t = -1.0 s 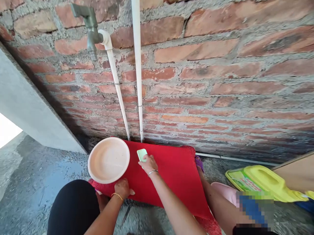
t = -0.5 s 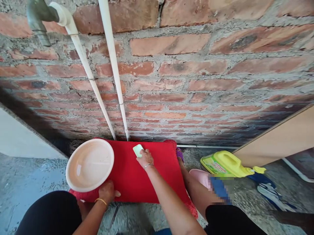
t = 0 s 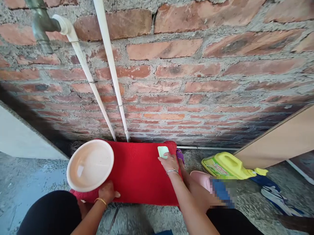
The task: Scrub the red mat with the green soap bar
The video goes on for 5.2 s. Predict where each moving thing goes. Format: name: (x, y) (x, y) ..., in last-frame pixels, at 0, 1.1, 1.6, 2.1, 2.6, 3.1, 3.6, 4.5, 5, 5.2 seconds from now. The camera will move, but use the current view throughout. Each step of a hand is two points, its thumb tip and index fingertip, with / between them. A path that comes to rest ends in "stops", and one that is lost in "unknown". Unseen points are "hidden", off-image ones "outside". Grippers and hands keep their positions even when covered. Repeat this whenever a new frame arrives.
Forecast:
green soap bar: (163, 153) hidden (137, 163) (176, 167) (126, 158) (141, 156) (148, 160) (161, 169) (117, 168) (116, 169)
left hand: (116, 194)/(112, 189) (116, 195)/(112, 189) (116, 196)/(112, 189) (117, 196)/(113, 188) (116, 196)/(112, 188) (116, 196)/(112, 188) (116, 196)/(112, 188) (117, 196)/(112, 188) (109, 194)/(109, 189) (107, 194)/(107, 191)

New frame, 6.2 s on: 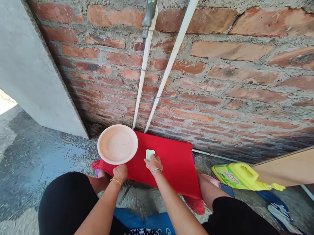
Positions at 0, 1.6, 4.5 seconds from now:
green soap bar: (150, 156) (160, 175) (151, 136)
right hand: (145, 159)/(150, 157) (158, 180)/(161, 175) (151, 142)/(151, 138)

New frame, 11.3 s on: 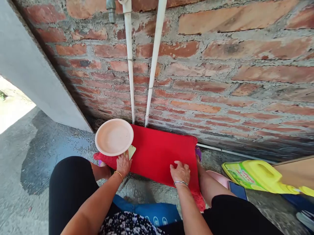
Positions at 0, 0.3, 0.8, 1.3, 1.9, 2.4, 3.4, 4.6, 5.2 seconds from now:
green soap bar: (130, 153) (136, 157) (136, 152) (141, 148) (154, 149) (138, 156) (112, 162) (148, 177) (138, 169)
left hand: (130, 160)/(127, 149) (135, 166)/(134, 155) (139, 158)/(135, 149) (144, 154)/(140, 146) (153, 156)/(151, 146) (140, 163)/(136, 152) (116, 166)/(108, 162) (145, 184)/(140, 169) (140, 177)/(132, 166)
right hand: (172, 165)/(173, 163) (179, 165)/(180, 164) (177, 163)/(178, 162) stops

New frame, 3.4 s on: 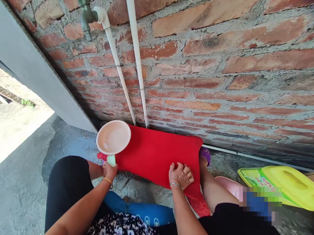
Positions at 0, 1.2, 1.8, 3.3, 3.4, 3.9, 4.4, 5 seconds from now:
green soap bar: (111, 161) (145, 178) (135, 168) (153, 183) (151, 184) (134, 163) (125, 159) (127, 158)
left hand: (114, 164)/(107, 161) (142, 184)/(138, 169) (136, 177)/(130, 165) (149, 192)/(147, 173) (148, 193)/(146, 174) (136, 170)/(129, 161) (129, 164)/(121, 159) (130, 162)/(122, 156)

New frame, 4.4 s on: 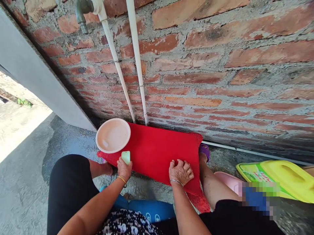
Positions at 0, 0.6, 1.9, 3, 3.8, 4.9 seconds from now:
green soap bar: (126, 157) (127, 156) (154, 164) (154, 157) (156, 155) (161, 152)
left hand: (129, 162)/(122, 157) (130, 159)/(122, 154) (154, 173)/(148, 159) (155, 164)/(149, 152) (156, 162)/(151, 150) (161, 159)/(155, 148)

